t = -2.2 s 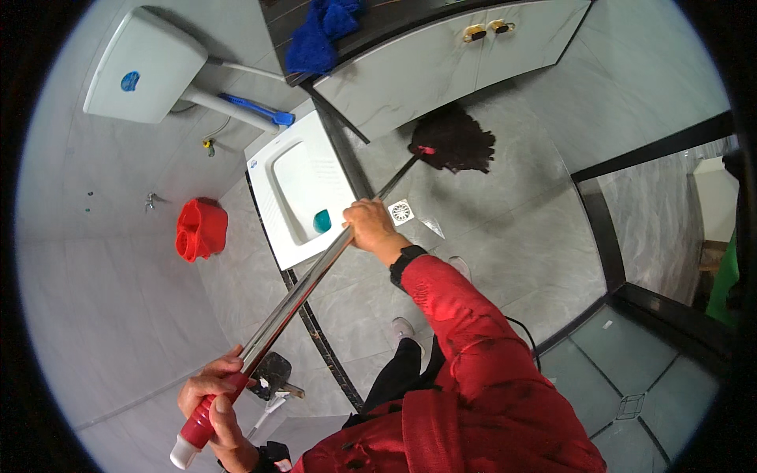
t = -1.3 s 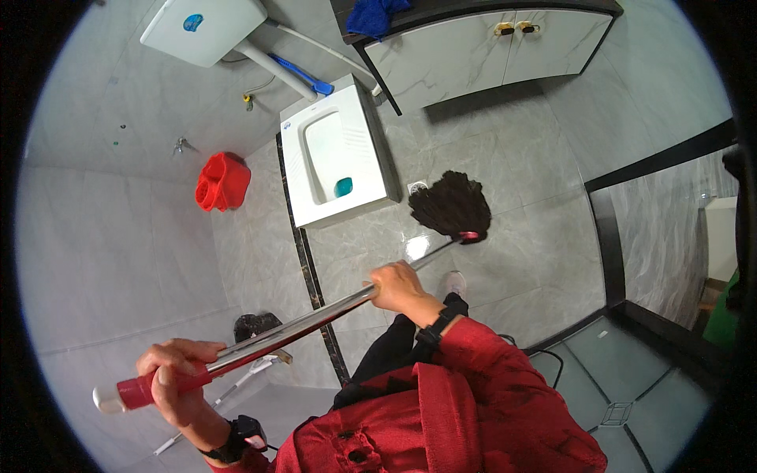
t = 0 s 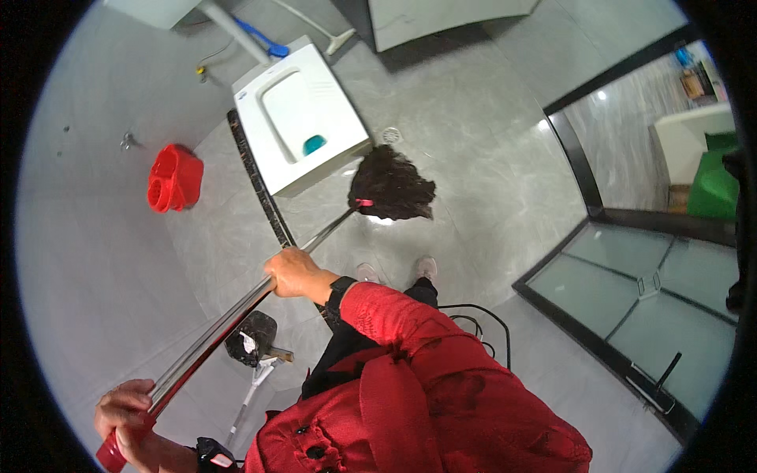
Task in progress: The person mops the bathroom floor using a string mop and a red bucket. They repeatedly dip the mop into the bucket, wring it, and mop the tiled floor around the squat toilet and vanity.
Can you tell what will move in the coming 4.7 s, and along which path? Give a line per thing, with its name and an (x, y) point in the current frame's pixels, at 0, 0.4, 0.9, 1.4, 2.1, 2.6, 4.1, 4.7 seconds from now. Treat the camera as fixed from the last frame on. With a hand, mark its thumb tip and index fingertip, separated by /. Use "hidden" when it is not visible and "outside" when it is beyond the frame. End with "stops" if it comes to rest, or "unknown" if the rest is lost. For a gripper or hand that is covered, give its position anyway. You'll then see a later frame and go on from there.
string mop with steel pole and red grip: (310, 246) (396, 270) (502, 276) (394, 281) (487, 228) (513, 261) (547, 180) (497, 252)
left hand: (122, 425)/(133, 417) (171, 359)/(196, 358) (442, 319)/(443, 317) (161, 393)/(168, 379) (389, 268)/(378, 280) (459, 317)/(462, 311) (517, 223)/(500, 219) (408, 314)/(394, 304)
right hand: (278, 281)/(280, 277) (384, 266)/(381, 260) (494, 260)/(498, 262) (334, 277)/(338, 275) (467, 221)/(469, 219) (506, 248)/(511, 247) (521, 171)/(525, 170) (476, 237)/(476, 238)

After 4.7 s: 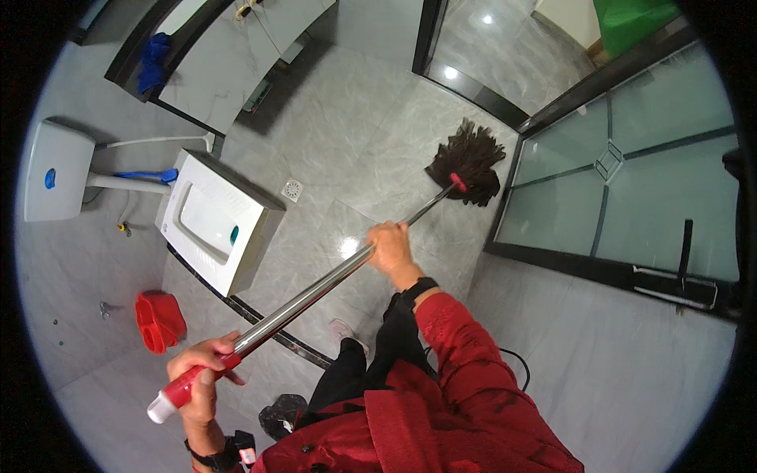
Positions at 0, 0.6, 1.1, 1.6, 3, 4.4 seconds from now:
string mop with steel pole and red grip: (358, 259) (325, 318) (297, 335) (300, 335) (321, 322) (455, 250)
frosted glass door with black frame: (608, 162) (608, 162) (611, 163) (606, 158) (514, 59) (514, 59)
left hand: (205, 372)/(218, 365) (136, 471)/(142, 461) (93, 427)/(107, 423) (91, 421)/(106, 421) unknown
right hand: (369, 245)/(370, 245) (291, 343)/(285, 311) (568, 262)/(584, 263) (577, 259)/(583, 259) (267, 336)/(271, 334) (411, 283)/(416, 279)

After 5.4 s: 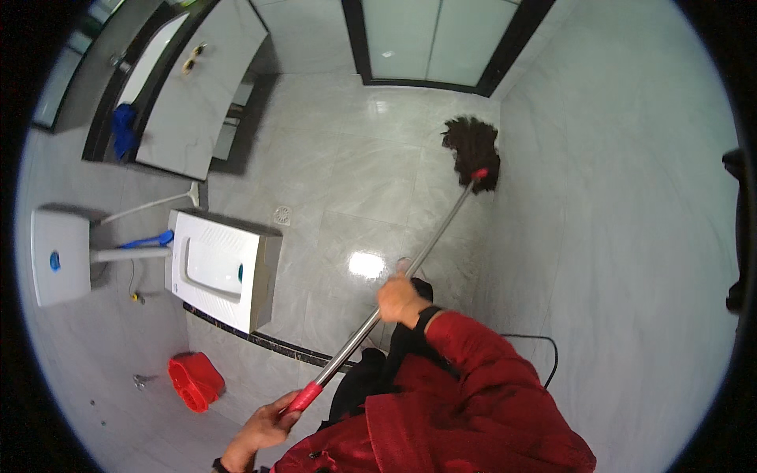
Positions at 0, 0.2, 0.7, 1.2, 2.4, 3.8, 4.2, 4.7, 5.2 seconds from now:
string mop with steel pole and red grip: (413, 268) (367, 346) (353, 362) (383, 309) (349, 350) (329, 343) (332, 384) (287, 356) (344, 376)
left hand: (298, 417)/(298, 396) (247, 464)/(246, 448) (213, 466)/(210, 457) (304, 407)/(298, 392) (99, 389)/(100, 402) (98, 315)/(92, 330) (166, 314)/(152, 323) (77, 310)/(79, 324) (159, 300)/(144, 315)
right hand: (385, 310)/(390, 303) (341, 377)/(344, 371) (320, 383)/(320, 378) (389, 291)/(392, 280) (301, 352)/(304, 347) (335, 324)/(337, 317) (339, 367)/(343, 365) (299, 339)/(302, 329) (347, 357)/(353, 353)

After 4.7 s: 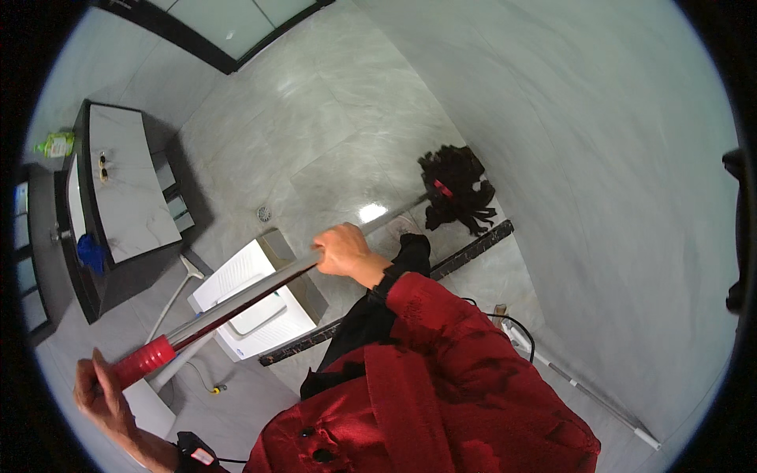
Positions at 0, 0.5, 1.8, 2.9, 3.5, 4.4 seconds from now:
string mop with steel pole and red grip: (306, 264) (373, 240) (253, 322) (232, 326) (225, 310) (331, 399)
left hand: (94, 354)/(106, 374) (142, 269)/(139, 298) unknown
right hand: (323, 258)/(320, 249) (380, 240)/(382, 233) (271, 310)/(269, 305) (259, 309)/(257, 305) (255, 298)/(252, 294) (354, 338)/(348, 334)

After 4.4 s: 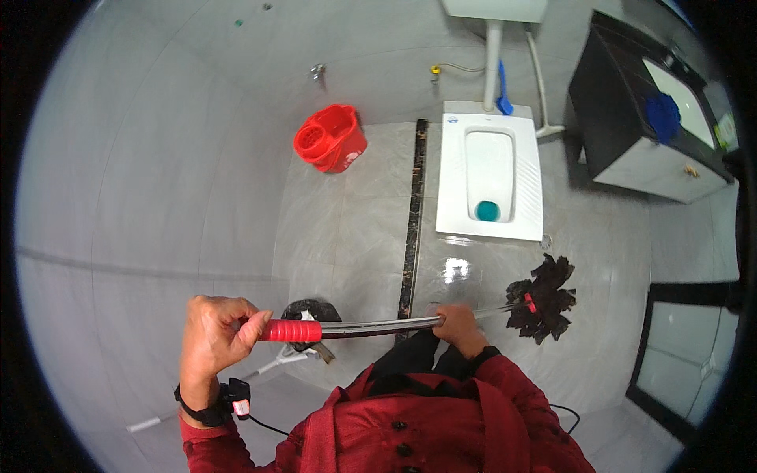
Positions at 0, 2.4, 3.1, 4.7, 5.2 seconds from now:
string mop with steel pole and red grip: (422, 323) (288, 346) (346, 226) (337, 302) (327, 249)
left hand: (270, 314)/(257, 321) (191, 465)/(199, 472) (315, 308)/(310, 313) (320, 465)/(324, 460) (351, 381)/(354, 390)
right hand: (437, 324)/(443, 320) (290, 384)/(289, 381) (367, 226)/(363, 221) (353, 346)/(354, 343) (352, 285)/(351, 283)

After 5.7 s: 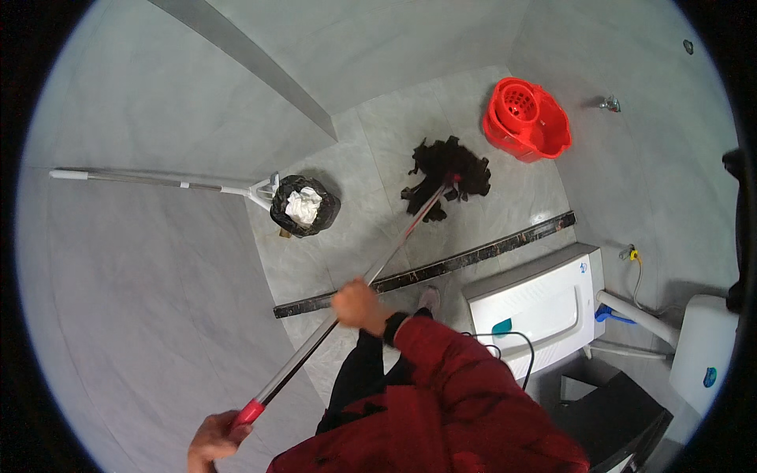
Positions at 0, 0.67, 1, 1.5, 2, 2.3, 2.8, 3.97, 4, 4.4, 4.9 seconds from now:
string mop with steel pole and red grip: (373, 274) (318, 309) (328, 239) (329, 187) (291, 196) (295, 185) (302, 198) (323, 193) (317, 202) (286, 295) (313, 267)
left hand: (251, 429)/(248, 427) (230, 444)/(233, 440) (243, 395)/(247, 395) (256, 294)/(255, 297) (202, 367)/(222, 373) (227, 359)/(236, 368) (172, 348)/(181, 350) (239, 344)/(238, 341) (238, 357)/(238, 355) (239, 450)/(243, 447) (209, 411)/(211, 410)
right hand: (345, 313)/(346, 308) (311, 343)/(312, 340) (320, 281)/(320, 277) (347, 192)/(349, 186) (287, 251)/(290, 249) (292, 240)/(293, 234) (285, 250)/(288, 247) (328, 237)/(330, 232) (322, 247)/(324, 243) (293, 338)/(294, 335) (312, 314)/(313, 308)

